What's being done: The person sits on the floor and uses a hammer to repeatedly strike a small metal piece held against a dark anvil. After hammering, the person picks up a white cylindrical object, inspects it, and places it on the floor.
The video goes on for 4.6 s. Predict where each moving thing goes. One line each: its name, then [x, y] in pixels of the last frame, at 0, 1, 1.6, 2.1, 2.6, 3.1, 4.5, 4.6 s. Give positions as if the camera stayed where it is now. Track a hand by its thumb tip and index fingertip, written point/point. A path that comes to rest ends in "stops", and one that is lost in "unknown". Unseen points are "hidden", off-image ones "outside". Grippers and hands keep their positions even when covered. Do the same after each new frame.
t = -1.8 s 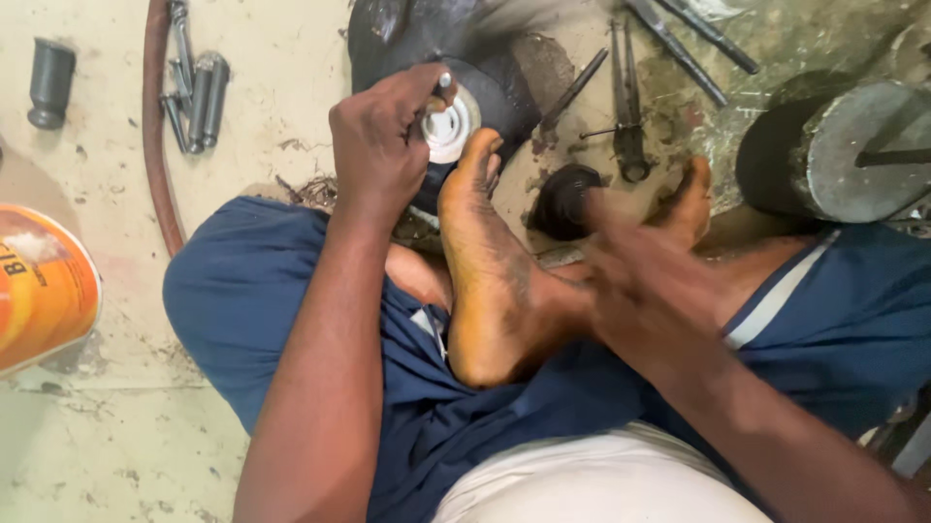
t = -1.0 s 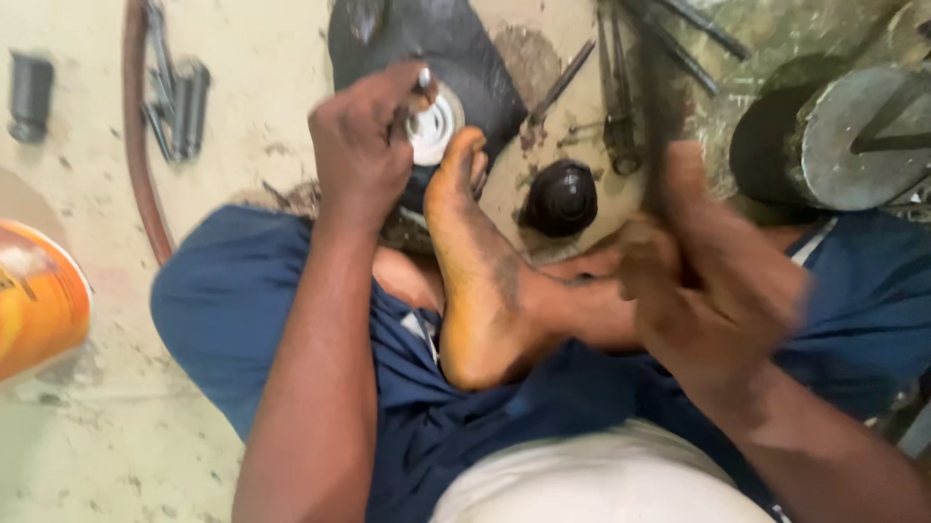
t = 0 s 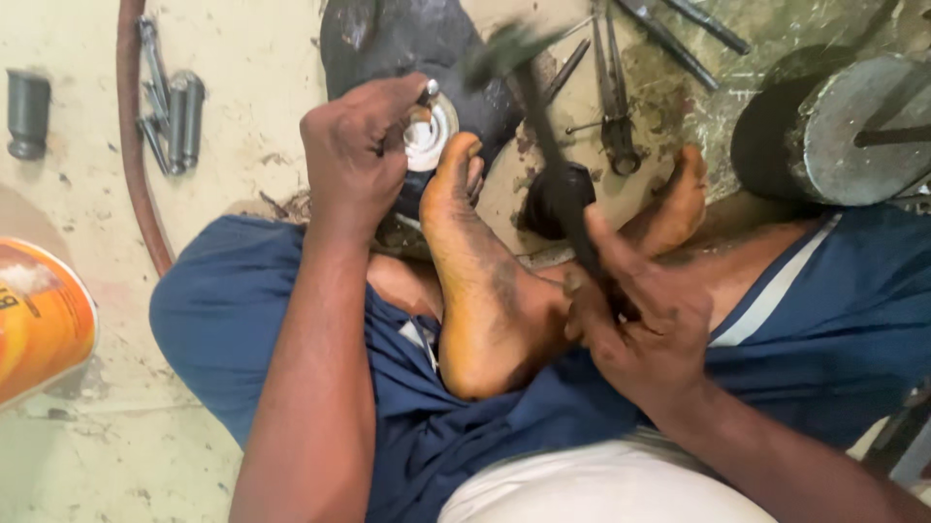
hammer with dark handle: [553, 157] [533, 175] [557, 158] [538, 169] [553, 162] [655, 136] [558, 136] [672, 92]
small steel punch: [426, 97] [432, 113] [439, 156] [434, 105] [442, 90] [439, 90] [422, 81] [421, 80]
left hand: [396, 114]/[418, 77] [414, 120]/[437, 89] [440, 140]/[456, 127] [427, 112]/[439, 85] [435, 105]/[446, 75] [434, 109]/[440, 82] [401, 100]/[431, 75] [399, 105]/[425, 67]
right hand: [588, 273]/[604, 212] [561, 284]/[575, 215] [584, 270]/[600, 210] [572, 277]/[584, 218] [599, 265]/[622, 205] [613, 250]/[634, 188] [600, 229]/[601, 153] [646, 207]/[673, 135]

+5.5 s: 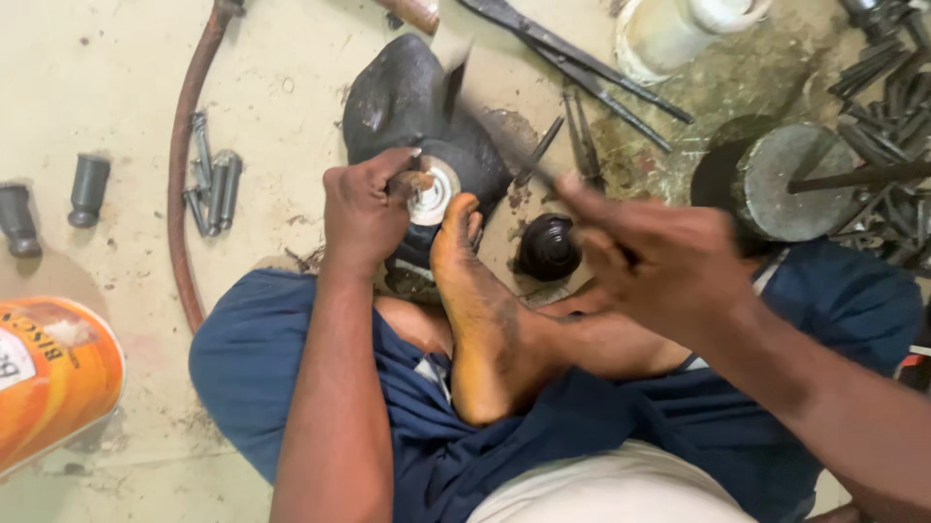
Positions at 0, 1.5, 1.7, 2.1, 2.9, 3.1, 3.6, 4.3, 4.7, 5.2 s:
hammer with dark handle: [521, 157] [558, 168] [562, 175] [513, 206] [488, 170] [662, 85] [687, 91] [585, 149] [562, 140] [603, 96]
small steel punch: [412, 161] [415, 171] [414, 171] [418, 169] [406, 165] [410, 158] [412, 159] [426, 139] [434, 144] [434, 133]
left hand: [417, 170]/[418, 144] [415, 167]/[416, 152] [412, 175]/[420, 156] [412, 175]/[421, 153] [418, 160]/[416, 152] [400, 179]/[409, 147] [402, 172]/[409, 141] [442, 151]/[433, 133] [446, 152]/[439, 141] [445, 144]/[437, 130]
right hand: [591, 238]/[577, 192] [613, 284]/[618, 208] [608, 280]/[602, 210] [556, 260]/[546, 197] [566, 250]/[531, 190] [632, 208]/[639, 132] [688, 229]/[700, 163] [626, 243]/[624, 174] [608, 223]/[601, 156] [635, 190]/[619, 126]

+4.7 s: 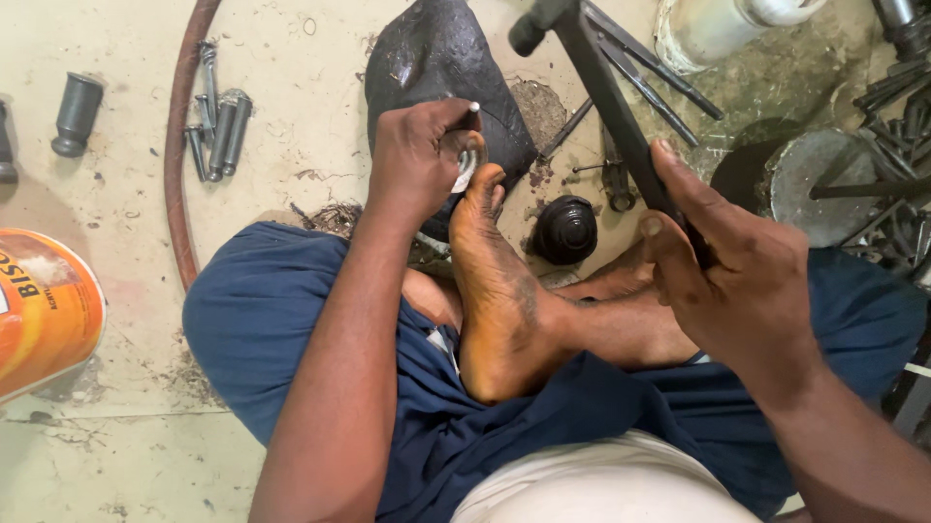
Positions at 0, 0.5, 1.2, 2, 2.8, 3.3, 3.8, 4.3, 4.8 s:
hammer with dark handle: [623, 128] [680, 87] [628, 101] [724, 143] [600, 159] [630, 152] [712, 154] [586, 178] [677, 163]
small steel punch: [468, 116] [471, 104] [466, 109] [470, 124] [463, 138] [465, 137] [459, 138] [452, 134] [451, 133]
left hand: [480, 127]/[474, 114] [480, 118]/[474, 101] [465, 118]/[470, 110] [456, 132]/[469, 112] [456, 135]/[467, 117] [454, 143]/[467, 123] [443, 152]/[464, 132] [426, 150]/[459, 131] [433, 152]/[456, 139]
right hand: [655, 222]/[663, 151] [693, 191]/[693, 120] [668, 217]/[653, 155] [703, 202]/[693, 160] [644, 237]/[649, 171] [642, 277]/[650, 233] [700, 263]/[716, 205] [605, 283]/[613, 235] [649, 269]/[675, 215]

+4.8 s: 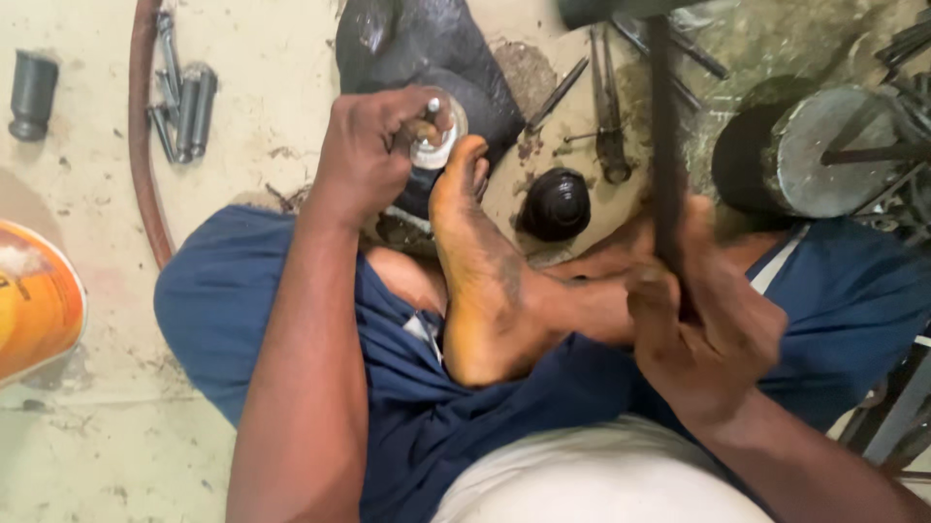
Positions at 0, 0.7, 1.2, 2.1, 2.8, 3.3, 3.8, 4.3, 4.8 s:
hammer with dark handle: [665, 145] [607, 147] [559, 149] [611, 131] [685, 138] [612, 158] [589, 166] [631, 162] [673, 174]
small steel punch: [431, 115] [435, 111] [444, 120] [441, 112] [434, 124] [441, 129] stops
left hand: [412, 136]/[435, 120] [450, 124]/[437, 109] [449, 111]/[451, 100] [443, 118]/[444, 100] [437, 120]/[447, 109] [433, 133]/[454, 122] [431, 130]/[442, 104] [428, 140]/[448, 113] [426, 135]/[445, 113]
right hand: [635, 258]/[662, 201] [627, 262]/[655, 196] [610, 251]/[614, 192] [641, 253]/[659, 194] [676, 263]/[717, 204] [627, 266]/[654, 210] [616, 269]/[636, 216] [604, 271]/[608, 209] [654, 262]/[687, 209]

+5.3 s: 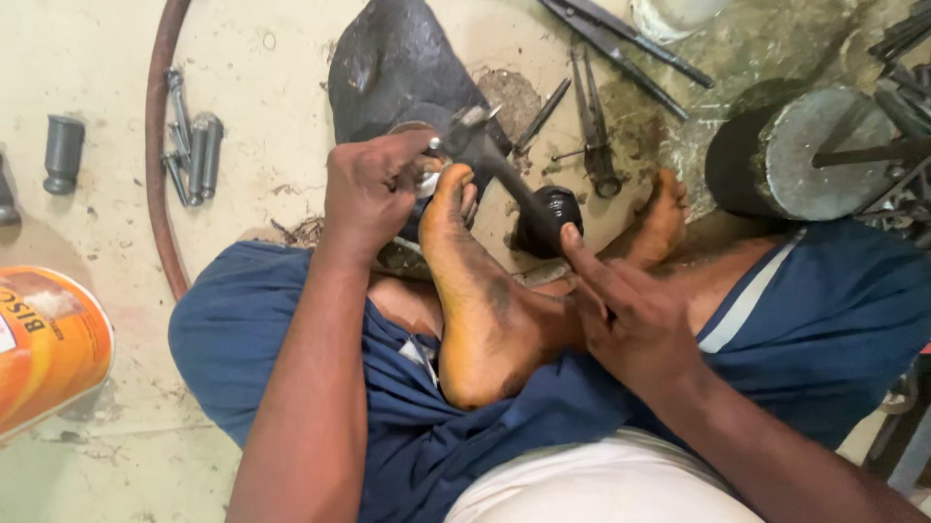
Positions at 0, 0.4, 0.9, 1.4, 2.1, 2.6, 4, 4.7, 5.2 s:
hammer with dark handle: [524, 196] [670, 179] [578, 182] [522, 203] [552, 208] [672, 183] [560, 179] [519, 202] [546, 184]
small steel punch: [431, 150] [423, 155] [418, 173] [424, 153] [427, 153] [425, 157] [417, 155] [412, 162] [421, 150]
left hand: [413, 156]/[434, 132] [407, 158]/[429, 140] [399, 180]/[430, 147] [406, 164]/[428, 134] [406, 162]/[426, 135] [421, 165]/[425, 150] [388, 169]/[418, 131] [402, 162]/[410, 143] [409, 157]/[423, 129]
right hand: [590, 291]/[592, 259] [660, 289]/[708, 237] [606, 283]/[629, 228] [585, 292]/[583, 239] [591, 287]/[587, 233] [621, 290]/[637, 250] [600, 290]/[608, 239] [596, 299]/[596, 238] [599, 288]/[601, 235]

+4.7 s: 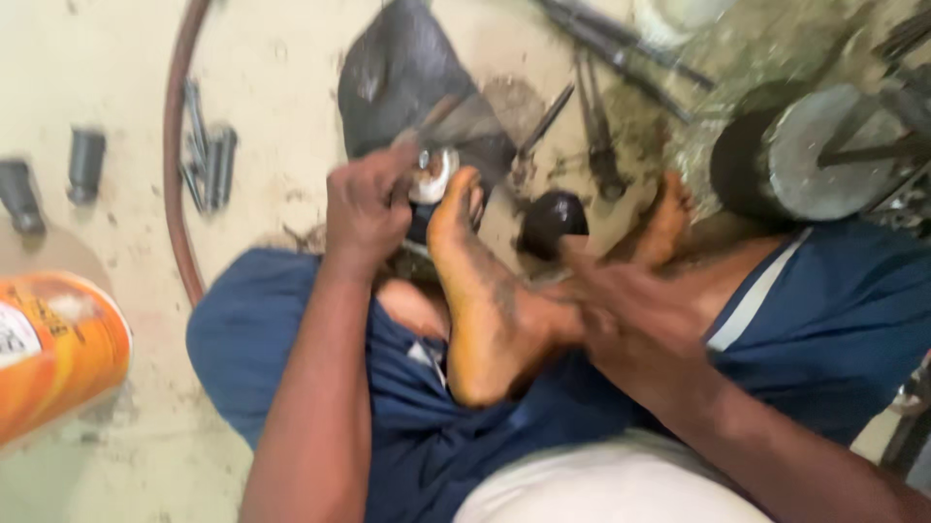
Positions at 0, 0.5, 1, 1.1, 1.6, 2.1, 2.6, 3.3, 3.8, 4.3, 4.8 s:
hammer with dark handle: [527, 203] [552, 186] [601, 204] [610, 214] [607, 214] [606, 194] stops
small steel punch: [420, 164] [428, 153] [412, 166] [415, 167] [351, 170] [397, 190] [398, 323] outside [473, 503] outside outside
white round metal piece with centre hole: [428, 167] [428, 167] [428, 167] [428, 167] [428, 167] [454, 180] [541, 399] outside outside outside outside
left hand: [411, 164]/[419, 146] [418, 160]/[430, 133] [420, 187]/[435, 159] [426, 187]/[437, 175] [353, 133]/[346, 129] [423, 175]/[413, 142] [453, 297]/[468, 274] outside/[588, 515] [569, 498]/[556, 417] outside/[570, 444] outside/[574, 463]
right hand: [599, 291]/[596, 230] [602, 280]/[600, 227] [639, 287]/[632, 233] [639, 280]/[631, 229] [643, 265]/[643, 221] [465, 166]/[473, 138] [581, 334]/[592, 305] outside [675, 479]/[673, 445] [713, 460]/[693, 422] [713, 501]/[694, 465]

